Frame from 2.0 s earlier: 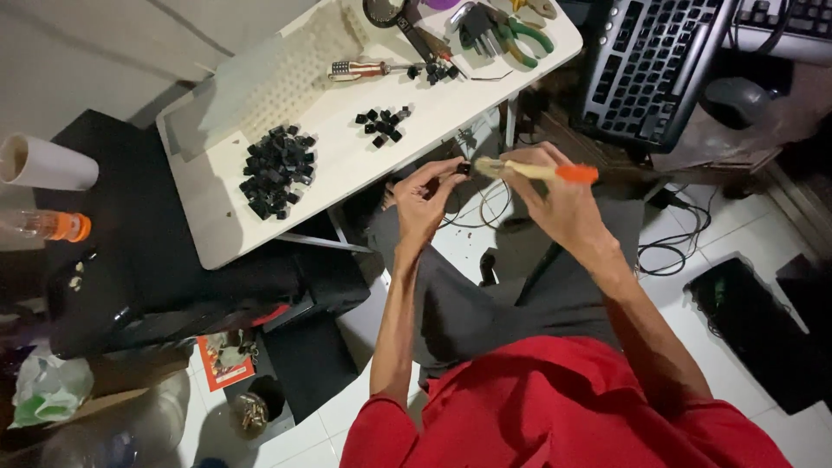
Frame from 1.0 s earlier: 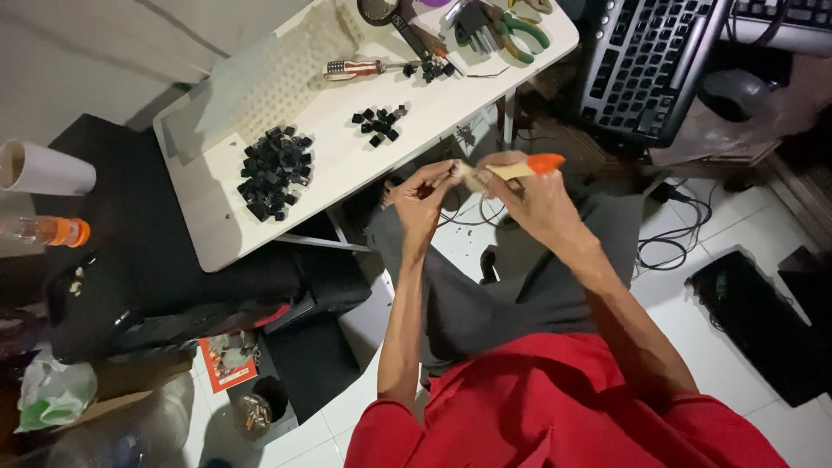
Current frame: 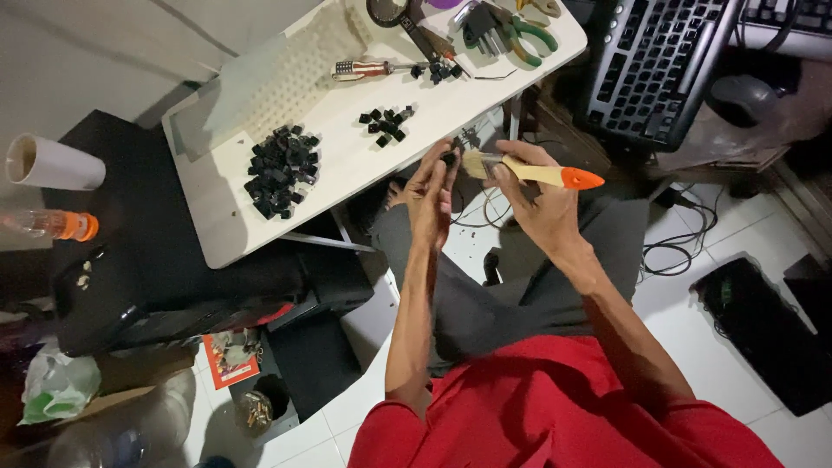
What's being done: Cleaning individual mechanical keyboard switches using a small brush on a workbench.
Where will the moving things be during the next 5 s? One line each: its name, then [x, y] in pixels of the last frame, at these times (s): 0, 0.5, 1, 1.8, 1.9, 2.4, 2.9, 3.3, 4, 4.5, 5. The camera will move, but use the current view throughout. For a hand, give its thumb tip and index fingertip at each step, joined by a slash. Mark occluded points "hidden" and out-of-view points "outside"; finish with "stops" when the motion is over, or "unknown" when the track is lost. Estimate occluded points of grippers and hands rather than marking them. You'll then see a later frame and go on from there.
wooden brush with orange tip: [533, 172] [516, 174] [525, 171] [517, 181] [520, 183] [520, 184] [524, 192] [527, 183] [534, 169] [552, 158] [543, 159]
small black keycap: [450, 157] [456, 154] [455, 156] [461, 161] [461, 162] [463, 161] [471, 157] [470, 160] [469, 163] [469, 164] [471, 171]
left hand: [439, 168]/[444, 154] [449, 158]/[456, 142] [447, 163]/[446, 146] [451, 171]/[447, 152] [454, 170]/[451, 154] [457, 171]/[451, 154] [464, 164]/[462, 152] [464, 166]/[463, 150] [457, 164]/[459, 147] [457, 168]/[462, 149] [461, 173]/[463, 159]
right hand: [496, 167]/[497, 146] [485, 178]/[488, 163] [497, 174]/[494, 161] [491, 176]/[490, 163] [490, 180]/[487, 169] [491, 183]/[491, 174] [496, 186]/[494, 177] [502, 176]/[497, 170] [507, 174]/[510, 170] [531, 156]/[524, 154] [520, 158]/[516, 152]

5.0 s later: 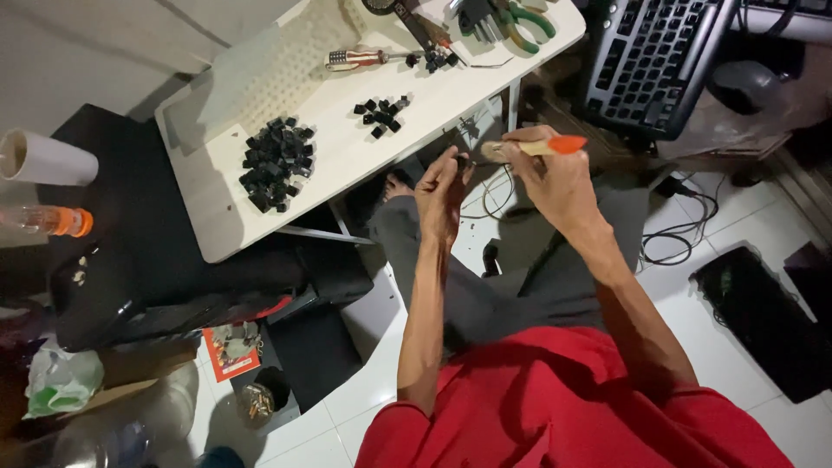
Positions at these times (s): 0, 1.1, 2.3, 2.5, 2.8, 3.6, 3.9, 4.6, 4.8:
wooden brush with orange tip: [533, 148] [538, 159] [542, 179] [546, 182] [547, 184] [539, 164] [532, 154] [515, 161] [512, 158]
small black keycap: [462, 161] [436, 131] hidden hidden hidden hidden hidden hidden hidden
small black keycap: hidden hidden hidden [427, 72] [419, 75] [453, 144] [454, 152] [466, 159] [472, 162]
left hand: [452, 164]/[453, 149] [438, 135]/[438, 120] [434, 90]/[417, 87] [444, 72]/[421, 68] [431, 76]/[418, 73] [463, 149]/[453, 132] [463, 153]/[452, 134] [471, 166]/[460, 138] [475, 171]/[466, 142]
right hand: [509, 147]/[506, 141] [507, 154]/[506, 148] [518, 183]/[515, 171] [520, 186]/[520, 175] [524, 188]/[523, 176] [513, 165]/[510, 156] [503, 155]/[503, 145] [481, 158]/[486, 151] [483, 152]/[496, 153]

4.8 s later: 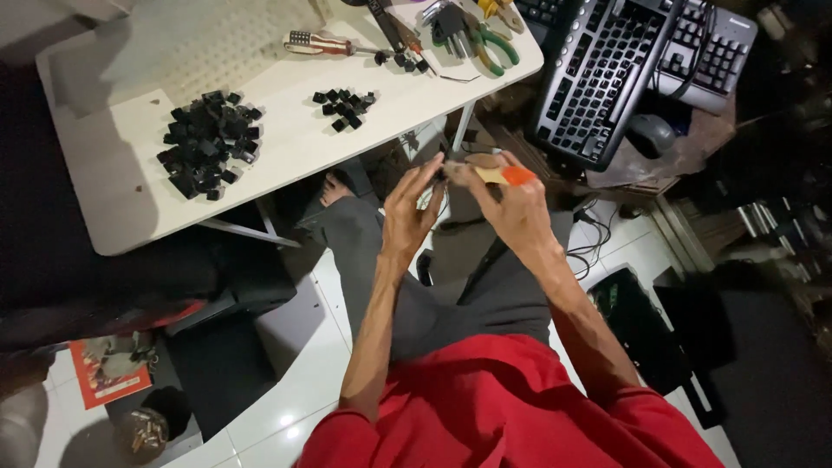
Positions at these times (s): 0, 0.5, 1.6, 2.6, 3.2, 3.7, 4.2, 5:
wooden brush with orange tip: [487, 174] [479, 176] [468, 165] [502, 163] [520, 188] [504, 182] [519, 184] [497, 171]
small black keycap: [441, 173] [436, 177] [440, 178] [449, 182] [449, 177] [442, 182] [459, 172] [440, 179]
left hand: [441, 182]/[438, 152] [436, 186]/[430, 153] [438, 187]/[428, 148] [456, 193]/[445, 174] [451, 185]/[443, 169] [446, 188]/[439, 174] [463, 178]/[456, 162] [443, 184]/[438, 166]
right hand: [459, 165]/[472, 167] [465, 179]/[463, 169] [458, 176]/[459, 174] [488, 164]/[481, 180] [492, 179]/[489, 177] [477, 186]/[479, 177] [485, 177]/[484, 168] [473, 180]/[480, 173]

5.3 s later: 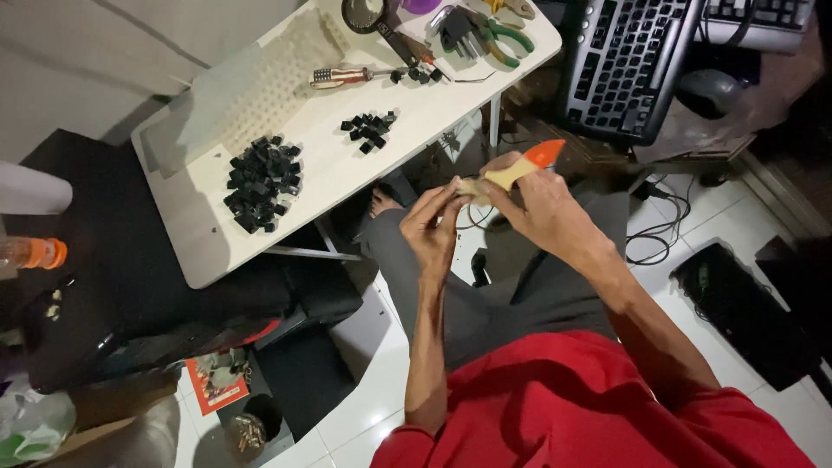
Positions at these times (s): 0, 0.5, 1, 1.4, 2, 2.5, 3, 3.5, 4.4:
wooden brush with orange tip: [511, 173] [510, 166] [507, 165] [527, 167] [517, 184] [494, 195] [522, 163] [514, 176] [502, 170]
left hand: [466, 195]/[456, 183] [467, 195]/[459, 186] [462, 194]/[454, 185] [470, 195]/[462, 182] [459, 195]/[455, 180] [458, 191]/[453, 174] [448, 191]/[446, 174] [452, 190]/[444, 168] [449, 193]/[427, 165]
right hand: [484, 187]/[490, 171] [482, 181]/[484, 167] [476, 181]/[480, 164] [489, 177]/[494, 160] [502, 183]/[492, 179] [495, 191]/[487, 188] [490, 173]/[496, 168] [487, 178]/[483, 164] [485, 180]/[489, 172]

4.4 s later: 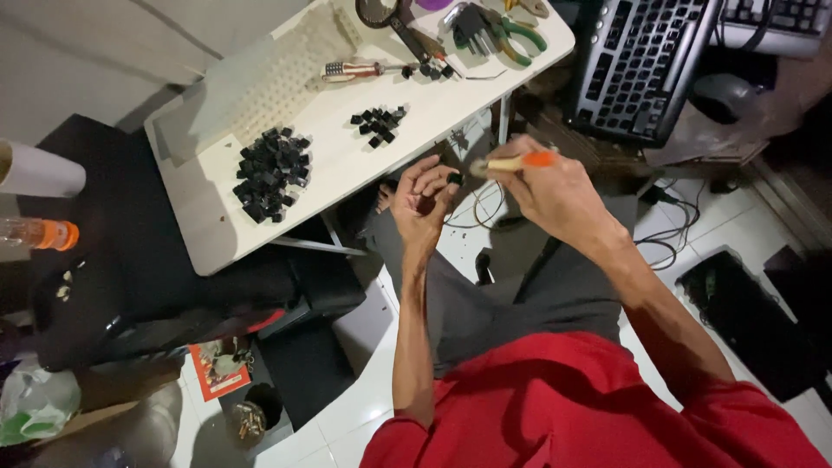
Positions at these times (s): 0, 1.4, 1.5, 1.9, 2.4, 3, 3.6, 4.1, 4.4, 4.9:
wooden brush with orange tip: [511, 164] [499, 174] [511, 168] [514, 174] [524, 191] [528, 206] [538, 206] [527, 202] [528, 191] [543, 173]
small black keycap: [455, 178] [456, 182] [455, 182] [453, 181] [409, 137] [390, 120] hidden hidden hidden hidden
small black keycap: [407, 72] [407, 72] [407, 72] [407, 72] [407, 72] [407, 72] [405, 62] [437, 113] [454, 160] [474, 182]
left hand: [456, 187]/[435, 158] [459, 188]/[443, 159] [454, 190]/[437, 164] [455, 188]/[441, 162] [411, 142]/[411, 130] [397, 120]/[395, 113] [400, 75]/[404, 65] [453, 119]/[448, 105] [471, 168]/[470, 151] [487, 186]/[483, 173]
right hand: [493, 175]/[497, 166] [484, 186]/[483, 174] [493, 186]/[486, 174] [485, 187]/[481, 173] [502, 206]/[501, 195] [509, 220]/[508, 213] [520, 220]/[520, 209] [505, 210]/[505, 201] [510, 194]/[507, 183] [520, 182]/[524, 177]

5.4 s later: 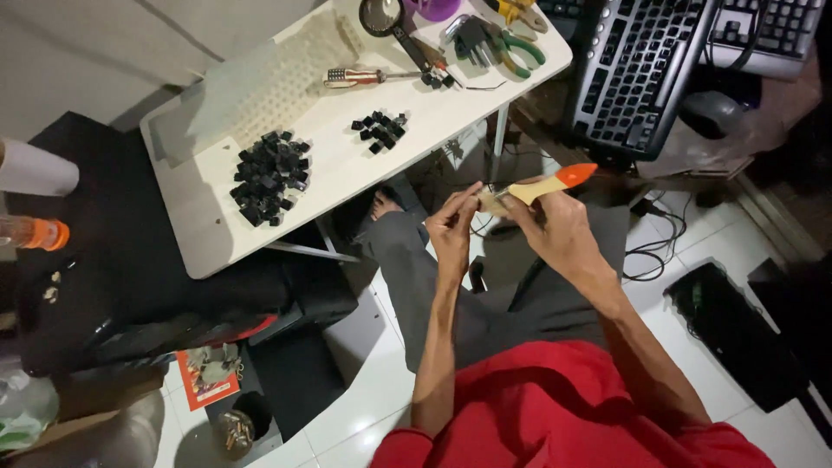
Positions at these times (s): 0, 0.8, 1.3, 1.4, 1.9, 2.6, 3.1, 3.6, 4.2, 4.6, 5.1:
wooden brush with orange tip: [536, 190] [517, 203] [531, 196] [512, 196] [525, 196] [546, 182] [543, 183] [540, 183] [532, 192] [550, 196] [522, 200]
left hand: [476, 198]/[481, 187] [468, 197]/[484, 201] [470, 203]/[481, 208] [467, 200]/[478, 206] [472, 198]/[483, 206] [465, 191]/[481, 200] [475, 187]/[490, 192] [476, 189]/[488, 194] [472, 192]/[471, 180] [462, 193]/[464, 179] [459, 194]/[461, 178]
right hand: [509, 200]/[523, 207] [492, 204]/[502, 202] [503, 204]/[508, 198] [500, 210]/[522, 218] [501, 207]/[507, 203] [508, 194]/[523, 199] [519, 197]/[536, 199] [517, 194]/[544, 214] [500, 201]/[519, 203] [511, 200]/[516, 192] [500, 204]/[505, 199]

